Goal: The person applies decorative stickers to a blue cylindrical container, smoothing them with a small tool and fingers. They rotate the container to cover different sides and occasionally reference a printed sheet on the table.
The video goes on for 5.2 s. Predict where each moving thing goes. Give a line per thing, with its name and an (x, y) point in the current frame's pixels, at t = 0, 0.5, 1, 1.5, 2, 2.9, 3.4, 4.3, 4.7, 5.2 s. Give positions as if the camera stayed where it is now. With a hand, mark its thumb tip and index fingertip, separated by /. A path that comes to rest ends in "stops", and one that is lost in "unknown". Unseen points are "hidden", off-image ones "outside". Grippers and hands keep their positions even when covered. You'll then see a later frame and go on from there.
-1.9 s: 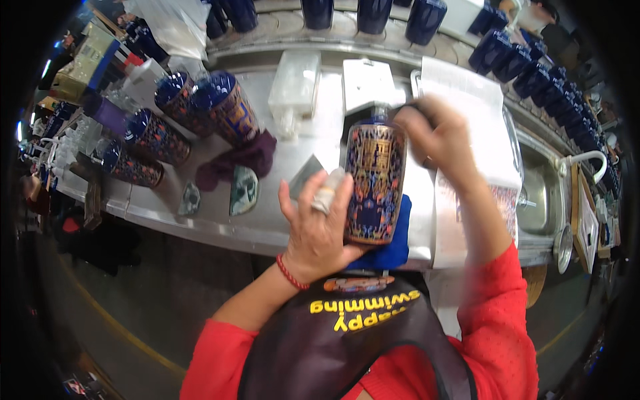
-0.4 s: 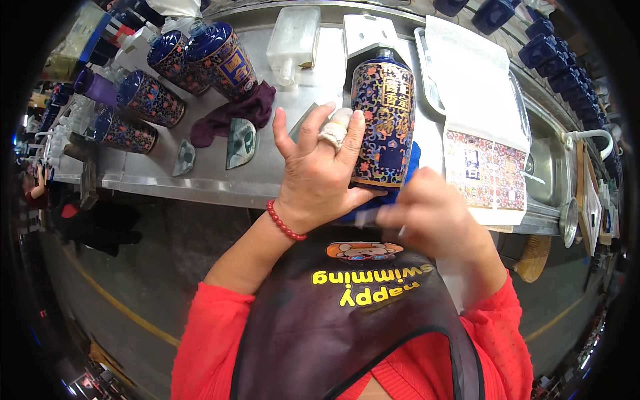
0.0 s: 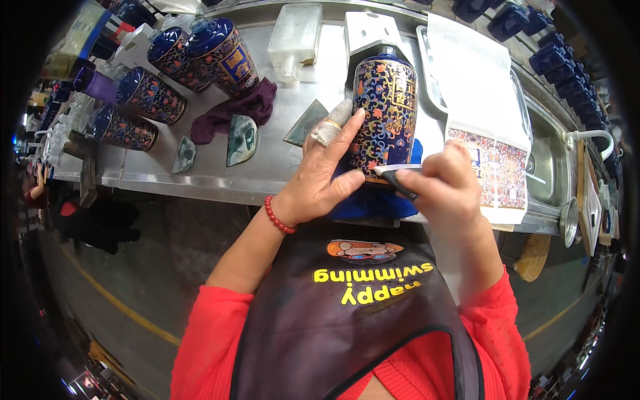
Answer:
blue bottle with ornate decal: (384, 116) (383, 114) (382, 117) (378, 119) (372, 120) (383, 115) (390, 116) (374, 121) stops
black squeegee with pale edge: (398, 177) (388, 184) (417, 184) (412, 184) (411, 183) (440, 159) (438, 69) (404, 124) (440, 95) (437, 98)
left hand: (368, 184)/(363, 110) (367, 170)/(361, 109) (371, 183)/(354, 111) (347, 206)/(374, 197) (345, 212)/(361, 189) (383, 201)/(399, 166) (373, 113)/(366, 65) (376, 192)/(365, 125) (376, 190)/(361, 122) (379, 195)/(366, 124)
right hand: (409, 198)/(404, 179) (400, 208)/(391, 196) (412, 172)/(417, 168) (411, 173)/(413, 171) (407, 171)/(408, 165) (438, 153)/(439, 147) (421, 82)/(431, 78) (423, 105)/(421, 87) (427, 79)/(425, 66) (426, 83)/(427, 71)

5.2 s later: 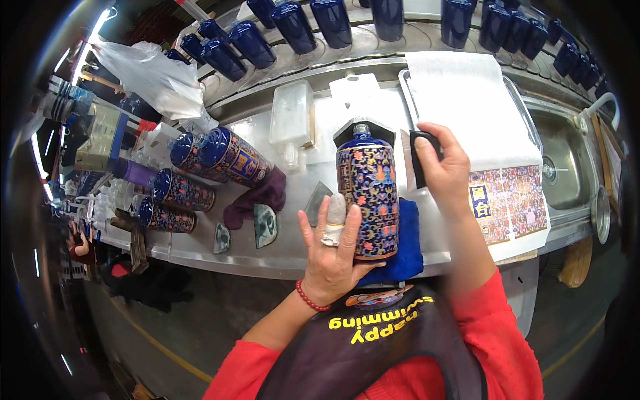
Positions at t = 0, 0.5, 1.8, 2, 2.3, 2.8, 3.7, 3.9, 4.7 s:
black squeegee with pale edge: (422, 155) (416, 174) (432, 195) (448, 202) (394, 214) (369, 226) (370, 207) (403, 144) (365, 252)
left hand: (384, 260)/(355, 205) (380, 258)/(336, 201) (394, 236)/(375, 159) (383, 262)/(356, 182) (384, 255)/(359, 195) (386, 260)/(348, 195) (383, 260)/(344, 199) (385, 257)/(347, 198) (380, 259)/(338, 201)
right hand: (407, 144)/(407, 129) (415, 157)/(411, 141) (433, 184)/(431, 164) (443, 194)/(442, 174) (399, 202)/(401, 182) (384, 219)/(376, 215) (393, 212)/(388, 208) (394, 186)/(389, 176) (383, 232)/(380, 230)

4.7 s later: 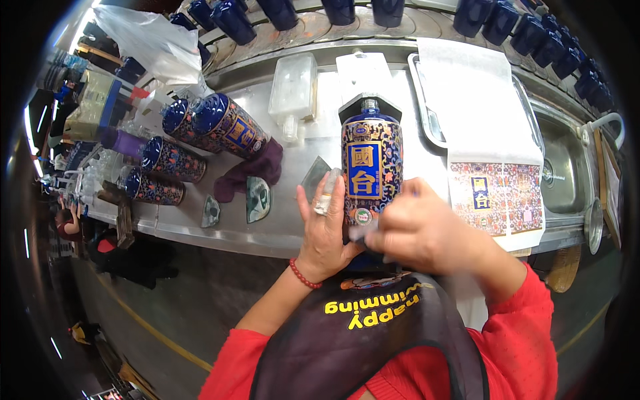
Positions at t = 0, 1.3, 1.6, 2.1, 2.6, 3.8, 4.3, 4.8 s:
black squeegee with pale edge: (366, 233) (380, 275) (371, 219) (379, 162) (421, 174) (419, 141) (371, 225) (428, 188)
left hand: (378, 242)/(339, 177) (379, 235)/(339, 170) (378, 237)/(340, 175) (378, 237)/(338, 177) (378, 251)/(342, 162) (377, 242)/(336, 166) (376, 240)/(339, 169) (371, 204)/(364, 117)
right hand: (386, 213)/(384, 211) (397, 251)/(391, 246) (388, 216)/(386, 209) (390, 193)/(393, 179) (422, 162)/(422, 159) (404, 182)/(400, 164) (391, 225)/(383, 216) (426, 180)/(427, 178)

